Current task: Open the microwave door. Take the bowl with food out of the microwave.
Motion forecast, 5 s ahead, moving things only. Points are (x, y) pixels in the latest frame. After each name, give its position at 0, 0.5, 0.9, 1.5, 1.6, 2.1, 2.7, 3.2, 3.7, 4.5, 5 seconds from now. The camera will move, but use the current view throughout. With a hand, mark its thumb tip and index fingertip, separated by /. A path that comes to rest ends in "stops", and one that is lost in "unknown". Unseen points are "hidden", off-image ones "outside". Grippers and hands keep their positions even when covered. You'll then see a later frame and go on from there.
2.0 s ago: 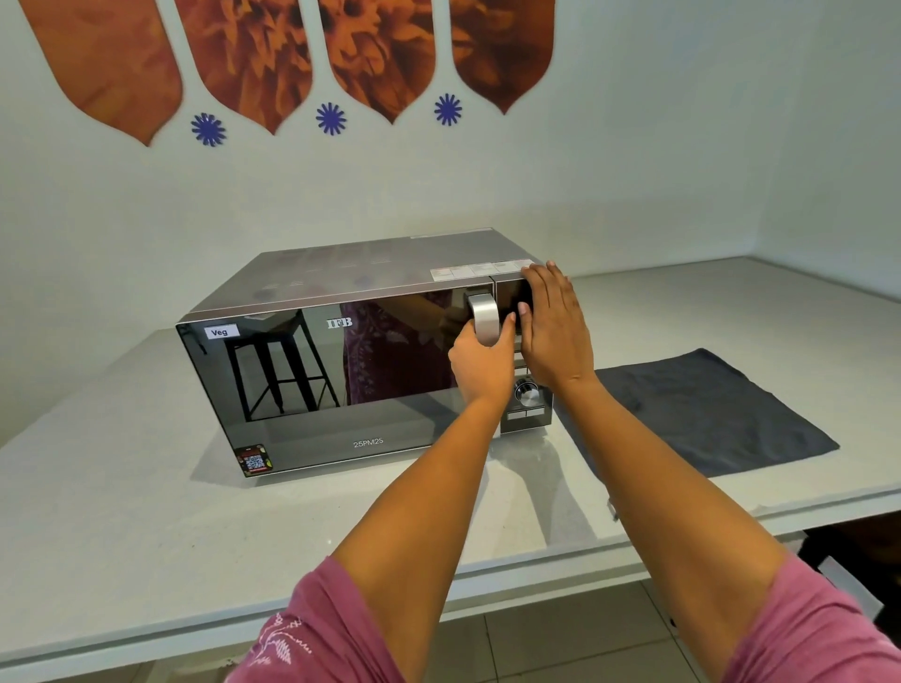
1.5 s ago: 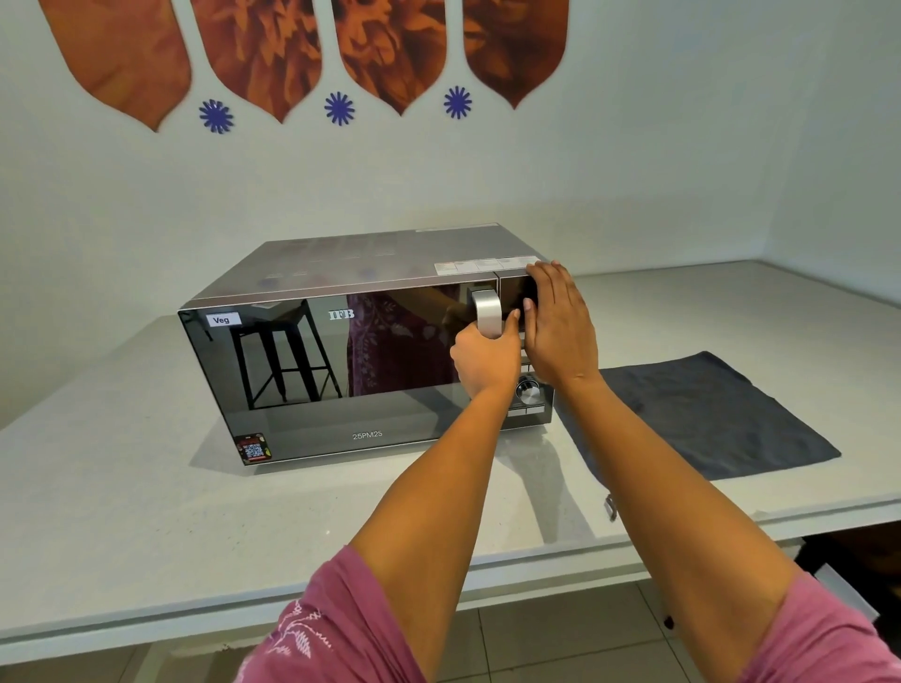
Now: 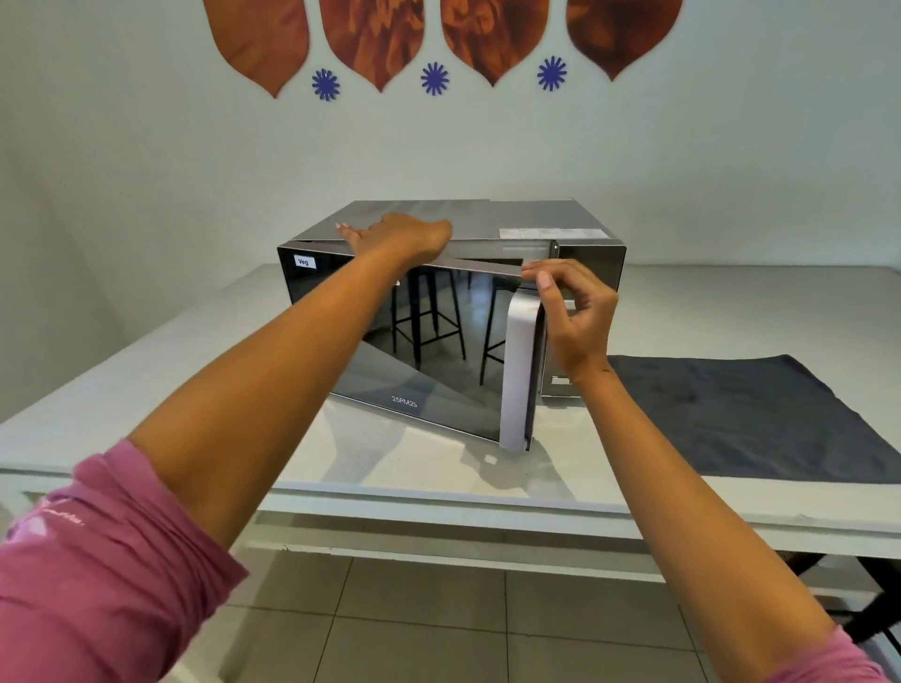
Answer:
microwave door: (408, 342) (391, 369) (350, 404) (249, 434) (243, 433) (209, 445) (186, 425) (202, 407) stops
left hand: (439, 228)/(398, 241) (402, 280)/(383, 281) (334, 275)/(319, 282) (261, 278)/(248, 282) (258, 280)/(244, 284) (240, 271)/(226, 275) (329, 294)/(307, 275) (390, 298)/(367, 302) (387, 267)/(390, 293) (386, 275)/(411, 295) (394, 276)/(412, 299)
right hand: (546, 272)/(527, 277) (512, 273)/(452, 299) (357, 300)/(324, 322) (156, 357)/(136, 348) (142, 359)/(121, 349) (109, 408)/(81, 350) (285, 394)/(280, 341) (419, 353)/(426, 326) (479, 297)/(469, 303) (468, 287)/(458, 302) (470, 288)/(455, 305)

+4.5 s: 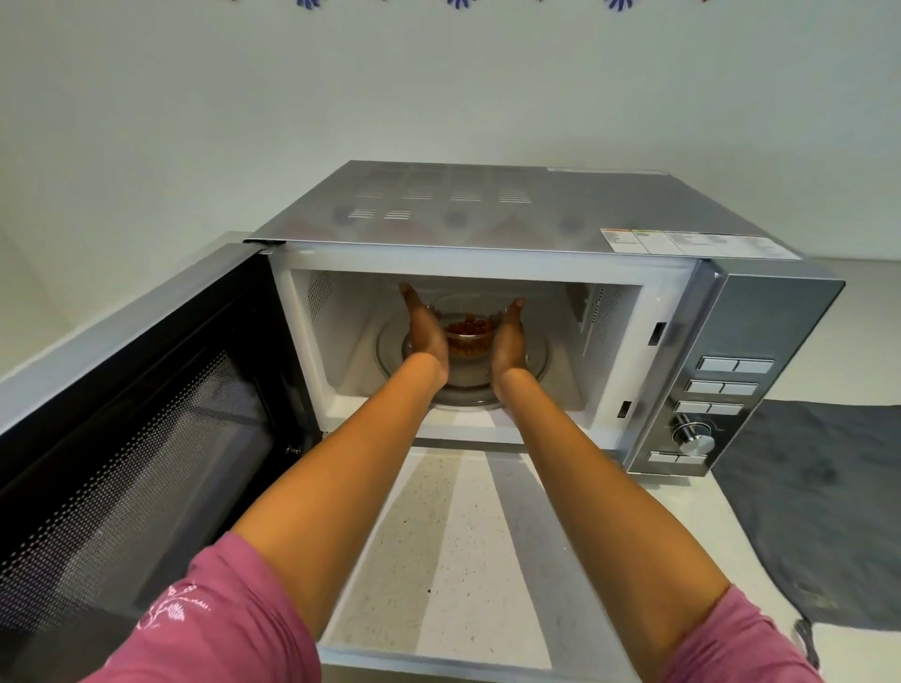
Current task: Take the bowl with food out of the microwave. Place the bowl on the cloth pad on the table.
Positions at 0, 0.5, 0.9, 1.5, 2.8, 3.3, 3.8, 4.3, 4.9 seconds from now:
glass bowl with food: (466, 330) (478, 339) (492, 361) (557, 459) outside outside outside outside outside
left hand: (402, 281)/(433, 303) (416, 286)/(436, 311) (427, 307)/(450, 319) (481, 389)/(532, 403) (830, 459)/(860, 469) (860, 419)/(861, 425) (866, 420)/(855, 433) (894, 428)/(883, 445) outside
right hand: (519, 299)/(497, 313) (524, 303)/(495, 319) (545, 327)/(517, 335) (623, 441)/(593, 427) outside outside outside outside outside

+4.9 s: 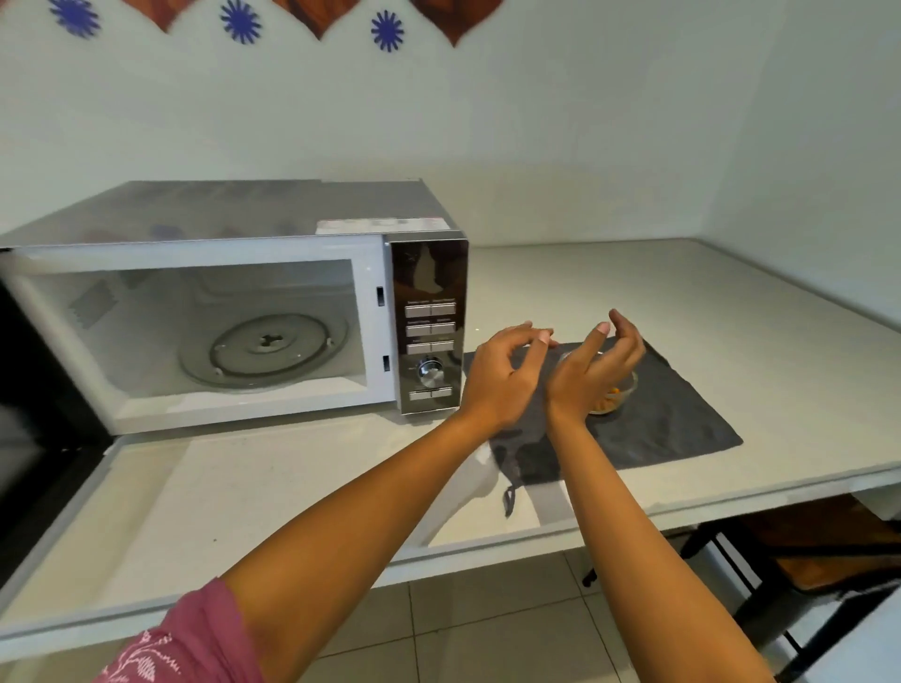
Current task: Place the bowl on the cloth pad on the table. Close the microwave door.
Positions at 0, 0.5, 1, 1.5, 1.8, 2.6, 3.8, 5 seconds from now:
microwave door: (35, 444) (35, 444) (35, 444) outside outside (144, 500) (199, 360) (202, 350)
left hand: (538, 336)/(551, 344) (355, 329)/(344, 295) (45, 354)/outside outside outside (106, 344)/(74, 328) (311, 234)/(304, 201) (313, 228)/(293, 189)
right hand: (601, 327)/(601, 316) (432, 301)/(429, 286) (153, 294)/(130, 283) outside outside (101, 257)/(52, 256) (328, 223)/(333, 233) (348, 222)/(359, 216)

